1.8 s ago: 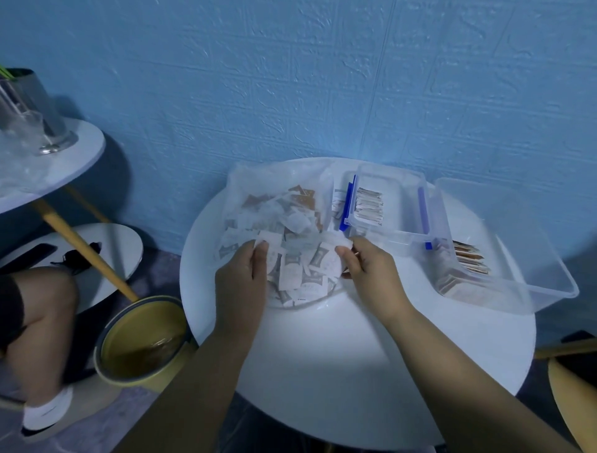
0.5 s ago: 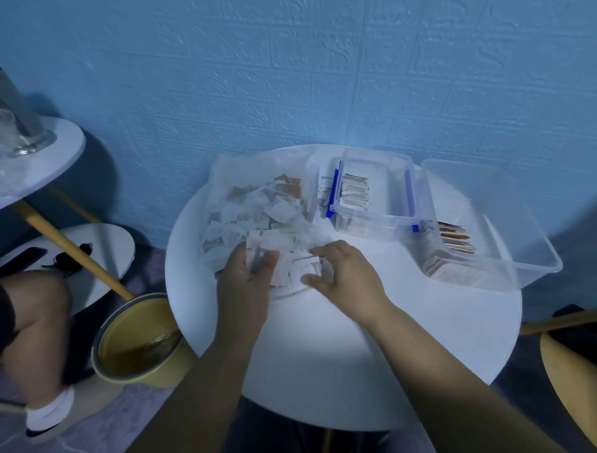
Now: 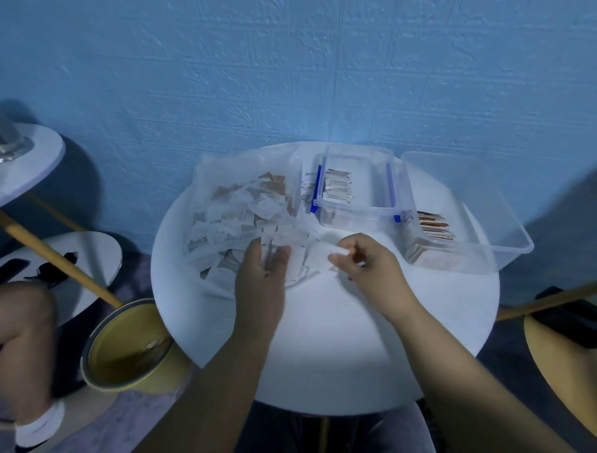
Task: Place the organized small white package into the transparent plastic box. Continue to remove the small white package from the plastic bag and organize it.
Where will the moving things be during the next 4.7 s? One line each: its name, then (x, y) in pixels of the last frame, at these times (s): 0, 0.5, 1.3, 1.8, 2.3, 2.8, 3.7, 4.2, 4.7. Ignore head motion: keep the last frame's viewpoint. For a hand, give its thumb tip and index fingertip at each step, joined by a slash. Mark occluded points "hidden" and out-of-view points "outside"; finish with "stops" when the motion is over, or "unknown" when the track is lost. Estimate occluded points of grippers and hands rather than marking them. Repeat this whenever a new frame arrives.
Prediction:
stack of small white packets: (291, 252) (385, 257) (360, 282) (358, 277) (360, 175) (341, 160) (339, 165) stops
left hand: (283, 242)/(274, 230) (391, 260)/(390, 247) (355, 283)/(352, 265) (352, 281)/(346, 264) (345, 201)/(340, 177) (355, 213)/(334, 177) (355, 211)/(333, 170) (355, 213)/(332, 170) (324, 178)/(316, 163)
right hand: (329, 257)/(338, 256) (384, 269)/(393, 256) (363, 286)/(355, 254) (365, 285)/(352, 263) (367, 181)/(359, 165) (350, 162)/(346, 154) (330, 159)/(337, 167) (339, 165)/(339, 168) (334, 151)/(330, 147)

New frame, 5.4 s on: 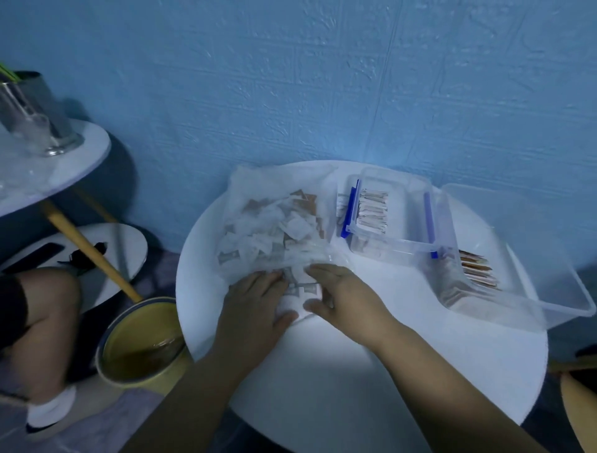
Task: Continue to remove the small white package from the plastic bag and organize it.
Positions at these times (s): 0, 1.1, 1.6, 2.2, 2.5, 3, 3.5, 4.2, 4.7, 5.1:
stack of small white packets: hidden (273, 277) (257, 276) (371, 296) (395, 312) (391, 322) (391, 317) (401, 186) (375, 186) (374, 190)
left hand: (294, 314)/(283, 294) (271, 268)/(275, 263) (256, 269)/(253, 259) (365, 294)/(376, 281) (390, 317)/(398, 304) (391, 328)/(393, 298) (387, 325)/(381, 314) (393, 207)/(377, 194) (389, 229)/(366, 203) (387, 230)/(366, 202)
right hand: (303, 298)/(302, 261) (293, 286)/(303, 264) (314, 289)/(311, 279) (366, 304)/(384, 274) (401, 319)/(400, 299) (394, 313)/(394, 287) (398, 317)/(379, 297) (408, 185)/(409, 179) (385, 184)/(378, 180) (379, 188)/(376, 186)

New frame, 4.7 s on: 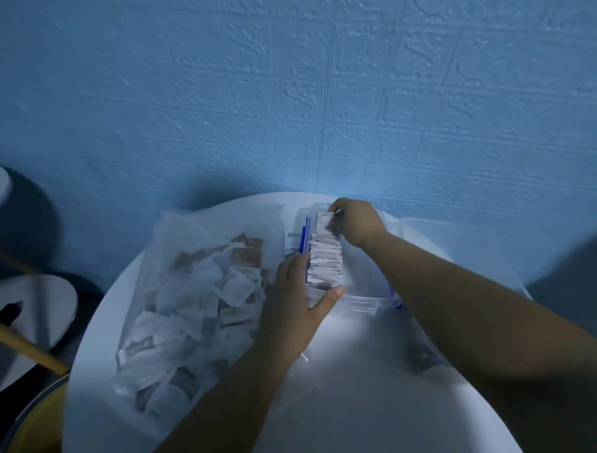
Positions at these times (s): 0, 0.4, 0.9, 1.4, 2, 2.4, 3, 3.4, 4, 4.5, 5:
left hand: (343, 285)/(315, 252) (341, 286)/(315, 251) (340, 286)/(315, 249) (340, 286)/(315, 249) (340, 286)/(314, 248) (339, 284)/(312, 247) (206, 369)/(219, 370) (210, 450)/(221, 371) (207, 403)/(202, 350) (221, 399)/(209, 345) (206, 392)/(205, 370)
right hand: (337, 221)/(330, 216) (331, 226)/(328, 224) (328, 224)/(328, 223) (333, 219)/(336, 221) (341, 219)/(339, 222) (333, 232)/(328, 235) (269, 338)/(253, 338) (226, 402)/(221, 344) (241, 391)/(241, 343) (238, 390)/(231, 371) (237, 386)/(230, 358)

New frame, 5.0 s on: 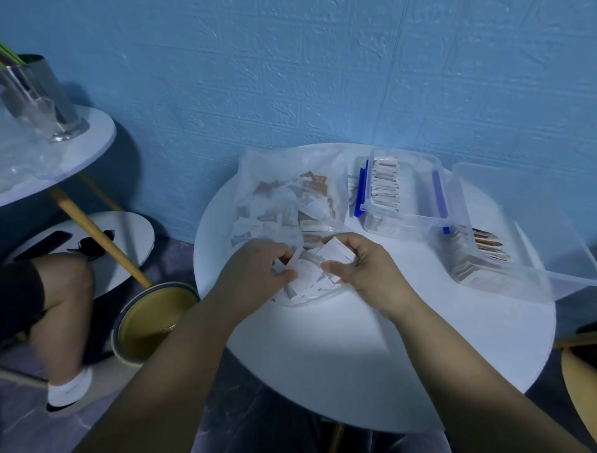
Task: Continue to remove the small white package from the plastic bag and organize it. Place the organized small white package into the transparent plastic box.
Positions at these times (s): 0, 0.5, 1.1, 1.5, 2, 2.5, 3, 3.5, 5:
stack of small white packets: (336, 254) (347, 253) (355, 258) (377, 272) (412, 297) (398, 301) (398, 303) (401, 305) (414, 214)
left hand: (297, 265)/(295, 253) (325, 249)/(324, 234) (291, 247)/(289, 246) (363, 271)/(366, 259) (394, 296)/(403, 284) (400, 309)/(388, 285) (395, 306)/(384, 277) (401, 307)/(388, 298) (401, 228)/(375, 189)
right hand: (321, 261)/(319, 239) (339, 257)/(344, 242) (353, 258)/(357, 244) (389, 277)/(388, 261) (428, 305)/(425, 289) (424, 292)/(409, 286) (407, 312)/(398, 284) (409, 304)/(391, 288) (413, 217)/(407, 210)

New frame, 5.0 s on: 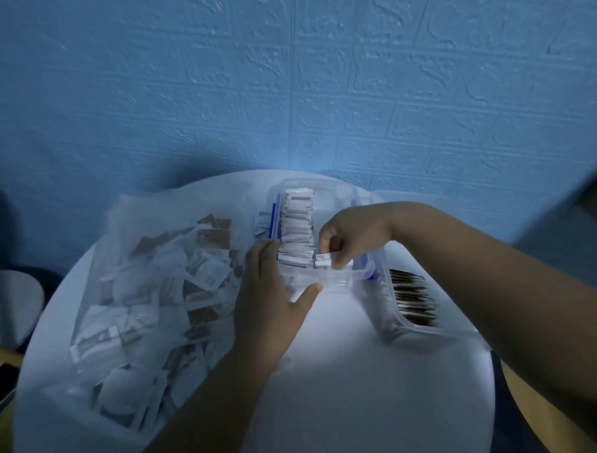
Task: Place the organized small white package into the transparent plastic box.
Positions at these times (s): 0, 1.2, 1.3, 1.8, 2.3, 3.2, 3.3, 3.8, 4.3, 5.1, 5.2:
stack of small white packets: (331, 262) (335, 279) stops
stack of small white packets: hidden hidden hidden hidden (176, 381) (163, 379) (149, 375) (132, 360) (149, 369) (316, 402) (313, 395)
left hand: (315, 285)/(280, 239) (137, 395)/(140, 373) (153, 394)/(144, 348) (146, 400)/(140, 349) (139, 392)/(152, 360) (122, 357)/(144, 355) (148, 367)/(151, 356) (116, 353)/(103, 336) (133, 365)/(129, 355) (322, 408)/(327, 378) (316, 401)/(314, 366)
right hand: (330, 267)/(323, 257) (199, 351)/(181, 338) (194, 345)/(176, 319) (201, 400)/(181, 363) (189, 411)/(190, 352) (160, 389)/(181, 366) (158, 391)/(186, 380) (175, 415)/(173, 374) (204, 347)/(201, 349) (339, 362)/(320, 359) (334, 361)/(318, 360)

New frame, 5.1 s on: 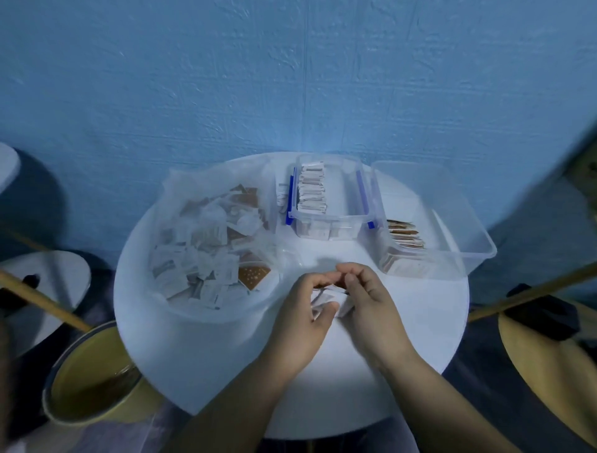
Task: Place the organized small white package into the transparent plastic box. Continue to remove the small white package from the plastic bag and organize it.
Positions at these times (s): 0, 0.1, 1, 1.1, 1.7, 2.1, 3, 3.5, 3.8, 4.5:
stack of small white packets: (330, 300) (328, 298) (318, 301) (318, 303) (316, 300) (320, 299) (341, 202) (340, 211) (343, 214) (339, 207)
left hand: (334, 303)/(338, 280) (330, 303)/(328, 278) (324, 309)/(308, 272) (321, 313)/(309, 272) (311, 309)/(304, 289) (313, 305)/(304, 289) (328, 232)/(300, 198) (331, 227)/(299, 198) (328, 232)/(298, 200) (205, 257)/(213, 272)
right hand: (346, 276)/(333, 272) (343, 276)/(331, 272) (322, 305)/(313, 276) (321, 310)/(313, 273) (322, 306)/(308, 285) (318, 307)/(309, 292) (344, 201)/(342, 192) (341, 216)/(335, 210) (340, 214)/(333, 214) (260, 274)/(250, 275)

